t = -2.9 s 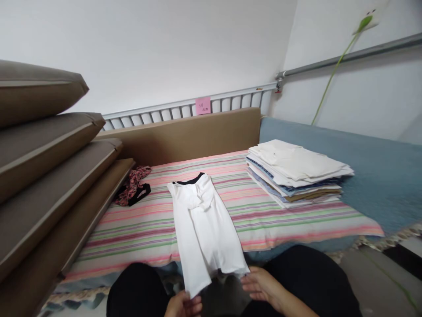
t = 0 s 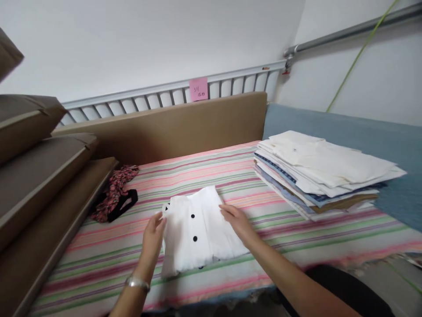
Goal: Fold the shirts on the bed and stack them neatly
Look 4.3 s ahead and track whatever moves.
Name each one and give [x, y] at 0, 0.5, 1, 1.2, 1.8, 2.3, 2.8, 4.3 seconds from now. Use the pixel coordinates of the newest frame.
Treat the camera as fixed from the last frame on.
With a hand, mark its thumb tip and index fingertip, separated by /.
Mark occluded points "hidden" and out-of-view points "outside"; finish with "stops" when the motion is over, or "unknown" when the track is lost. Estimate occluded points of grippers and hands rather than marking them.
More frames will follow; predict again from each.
left hand: [165, 215]/[163, 212] [166, 215]/[168, 223] [162, 213]/[163, 215] [164, 219]/[165, 224] [162, 211]/[162, 214] [167, 207]/[166, 211] [172, 209]/[173, 206] [173, 206]/[176, 207]
right hand: [222, 207]/[219, 204] [223, 203]/[223, 209] [217, 200]/[218, 203] [217, 205]/[218, 209] [211, 197]/[212, 203] [219, 196]/[220, 201] [208, 200]/[207, 196] [194, 204]/[194, 202]

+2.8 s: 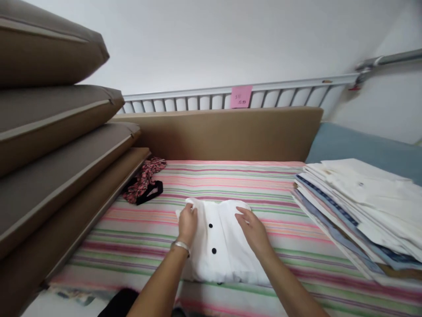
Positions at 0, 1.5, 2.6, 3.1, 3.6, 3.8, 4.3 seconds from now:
left hand: [197, 210]/[198, 207] [197, 208]/[200, 209] [182, 234]/[182, 232] [214, 255]/[217, 240] [213, 256]/[215, 240] [214, 256]/[218, 239] [183, 289]/[194, 269]
right hand: [238, 212]/[237, 207] [224, 212]/[222, 210] [241, 229]/[237, 219] [253, 207]/[249, 198] [251, 193]/[244, 191] [230, 221]/[224, 209] [224, 298]/[215, 260]

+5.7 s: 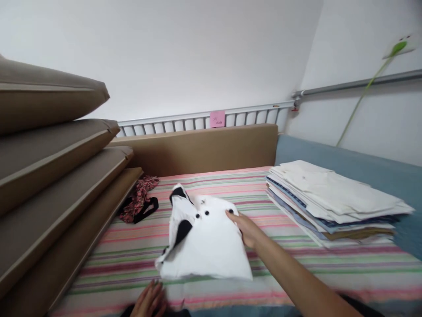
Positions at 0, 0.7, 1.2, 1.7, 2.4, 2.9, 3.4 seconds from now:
white shirt with black collar and buttons: [206, 236] [221, 253] [220, 254] [221, 255] [216, 259] [213, 261] [222, 253]
left hand: [154, 286]/[154, 279] [196, 244]/[191, 244] [199, 245]/[196, 244] [197, 246]/[193, 244] [225, 224]/[223, 226] [224, 222]/[219, 220] [243, 202]/[236, 206]
right hand: [223, 214]/[219, 214] [240, 227]/[237, 216] [238, 220]/[235, 220] [241, 215]/[241, 221] [237, 252]/[225, 243] [244, 248]/[243, 246] [249, 241]/[246, 245]

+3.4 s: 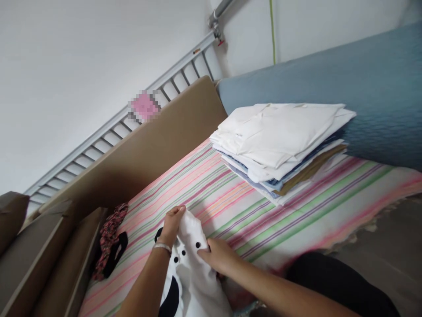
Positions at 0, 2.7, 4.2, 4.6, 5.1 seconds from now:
white shirt with black collar and buttons: [191, 269] [191, 261] [210, 272] [207, 248] [205, 226]
left hand: [185, 207]/[185, 211] outside unknown
right hand: [202, 251]/[204, 253] [191, 224]/[194, 224] [266, 288]/[271, 291] [235, 235]/[240, 244] unknown

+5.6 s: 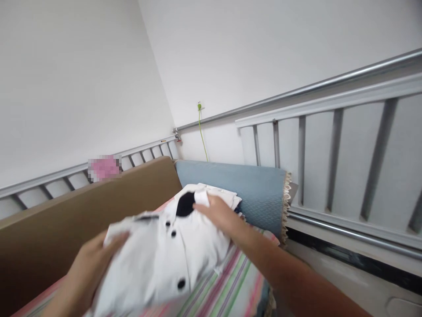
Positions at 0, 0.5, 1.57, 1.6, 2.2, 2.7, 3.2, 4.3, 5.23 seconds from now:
white shirt with black collar and buttons: [165, 251] [203, 208] [200, 211] [200, 211] [202, 205] [200, 205] [198, 203] [196, 204] [205, 209]
left hand: [124, 229]/[126, 233] [181, 195]/[180, 195] [204, 216]/[197, 204] [204, 216]/[197, 205] [205, 219]/[200, 214] [205, 222]/[205, 229] [223, 207]/[217, 202] [208, 185]/[207, 189] [208, 234]/[210, 220]
right hand: [194, 205]/[191, 200] [212, 208]/[212, 201] [202, 202]/[201, 195] [202, 204]/[202, 197] [232, 195]/[230, 194] [229, 189]/[223, 190] [226, 192]/[223, 188] [215, 200]/[213, 196] [211, 207]/[210, 199]

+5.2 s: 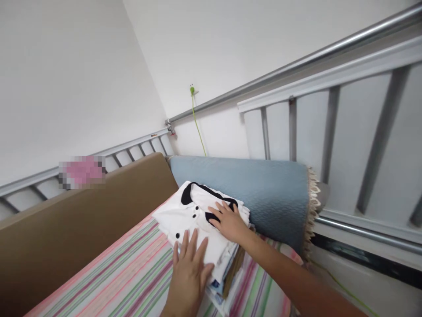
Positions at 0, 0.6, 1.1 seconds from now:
right hand: [209, 219]/[208, 207] [186, 228]/[187, 216] outside/[139, 293]

